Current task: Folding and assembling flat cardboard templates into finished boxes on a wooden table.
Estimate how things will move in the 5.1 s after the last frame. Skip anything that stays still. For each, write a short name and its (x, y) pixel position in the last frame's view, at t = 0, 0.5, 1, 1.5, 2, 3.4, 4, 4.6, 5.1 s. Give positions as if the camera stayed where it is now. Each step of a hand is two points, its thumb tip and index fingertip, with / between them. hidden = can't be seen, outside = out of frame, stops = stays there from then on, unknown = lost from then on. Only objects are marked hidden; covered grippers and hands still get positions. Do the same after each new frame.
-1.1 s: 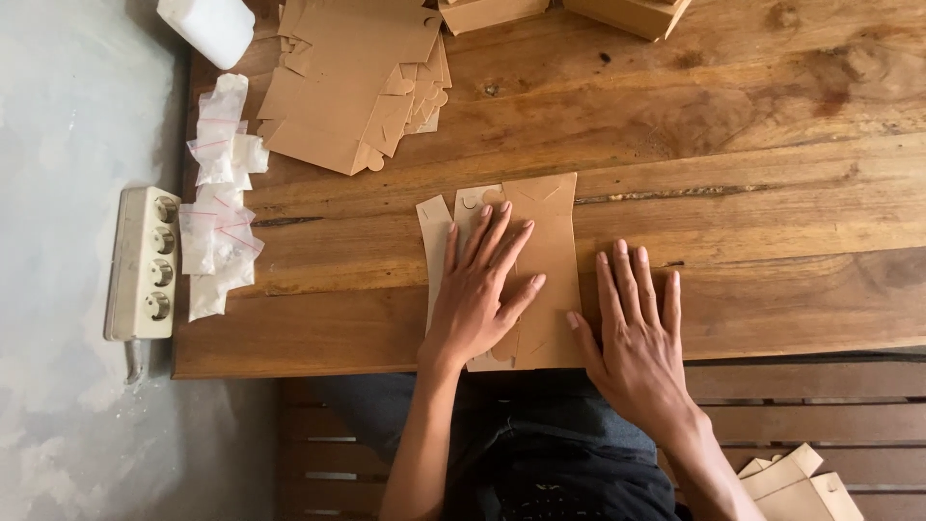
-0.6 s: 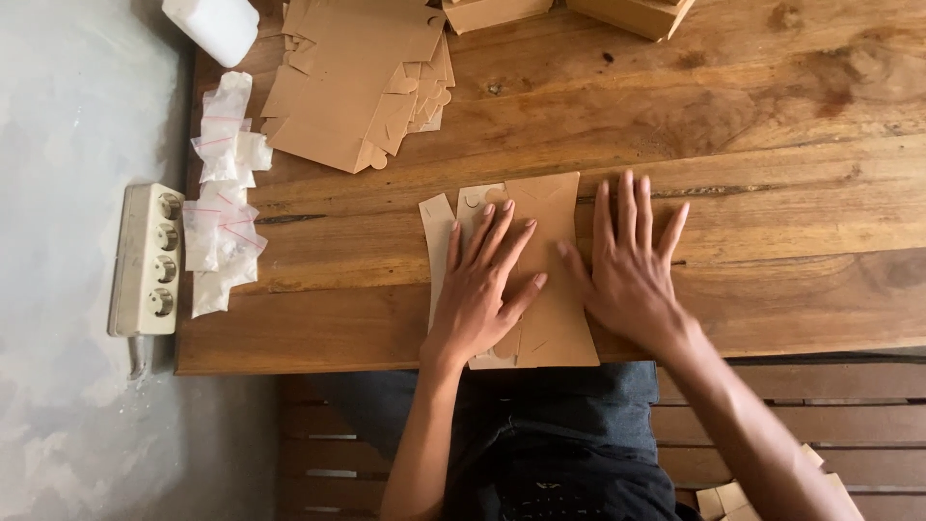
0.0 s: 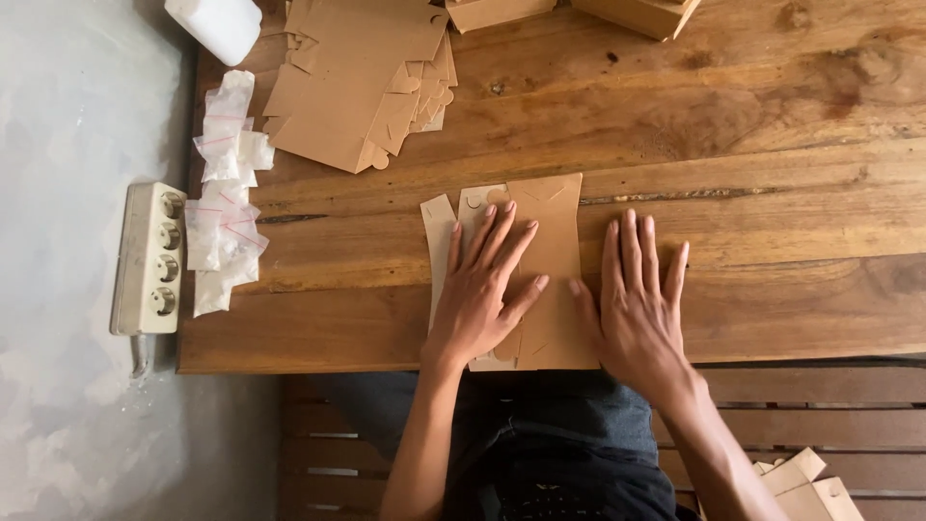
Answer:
brown cardboard box template: (525, 271) (524, 272) (518, 274) (520, 274) (525, 272) (578, 269) (544, 266) (565, 259) (567, 262)
left hand: (547, 281)/(534, 224) (479, 259)/(456, 229) (500, 284)/(470, 239) (510, 291)/(471, 239) (487, 279)/(479, 263) (489, 319)/(432, 260) (439, 311)/(414, 266) (494, 335)/(518, 260) (569, 337)/(561, 284)
right hand: (569, 286)/(611, 225) (567, 303)/(611, 242) (565, 222)/(608, 166) (569, 315)/(610, 249) (577, 252)/(596, 202) (548, 352)/(556, 288) (519, 320)/(516, 265) (601, 288)/(588, 242) (670, 282)/(645, 225)

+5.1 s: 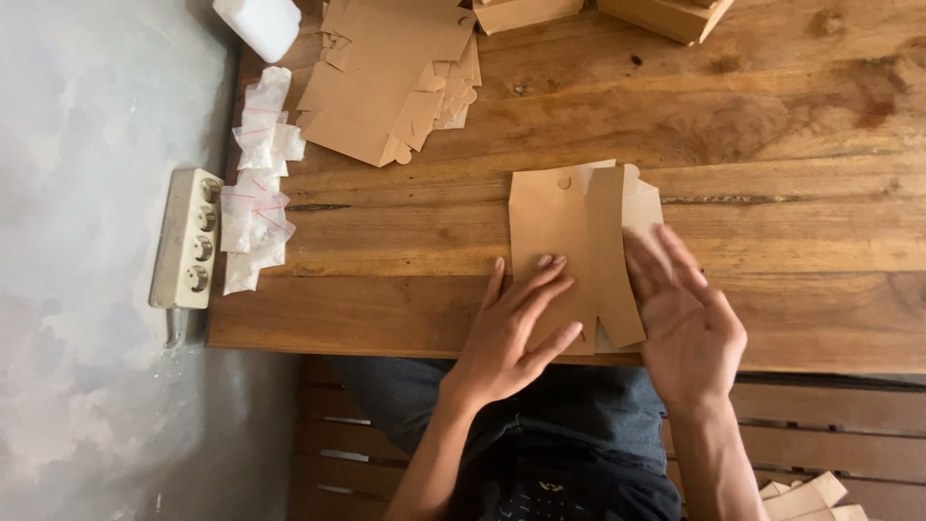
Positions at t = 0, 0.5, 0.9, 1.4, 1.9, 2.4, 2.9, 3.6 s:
left hand: (581, 331)/(576, 280) (550, 309)/(542, 258) (532, 273)/(498, 226) (518, 225)/(482, 184) (520, 281)/(485, 236) (521, 198)/(490, 159) (520, 286)/(492, 236) (527, 190)/(497, 150)
right hand: (686, 282)/(664, 225) (573, 295)/(571, 240) (568, 297)/(570, 241) (566, 305)/(566, 248) stops

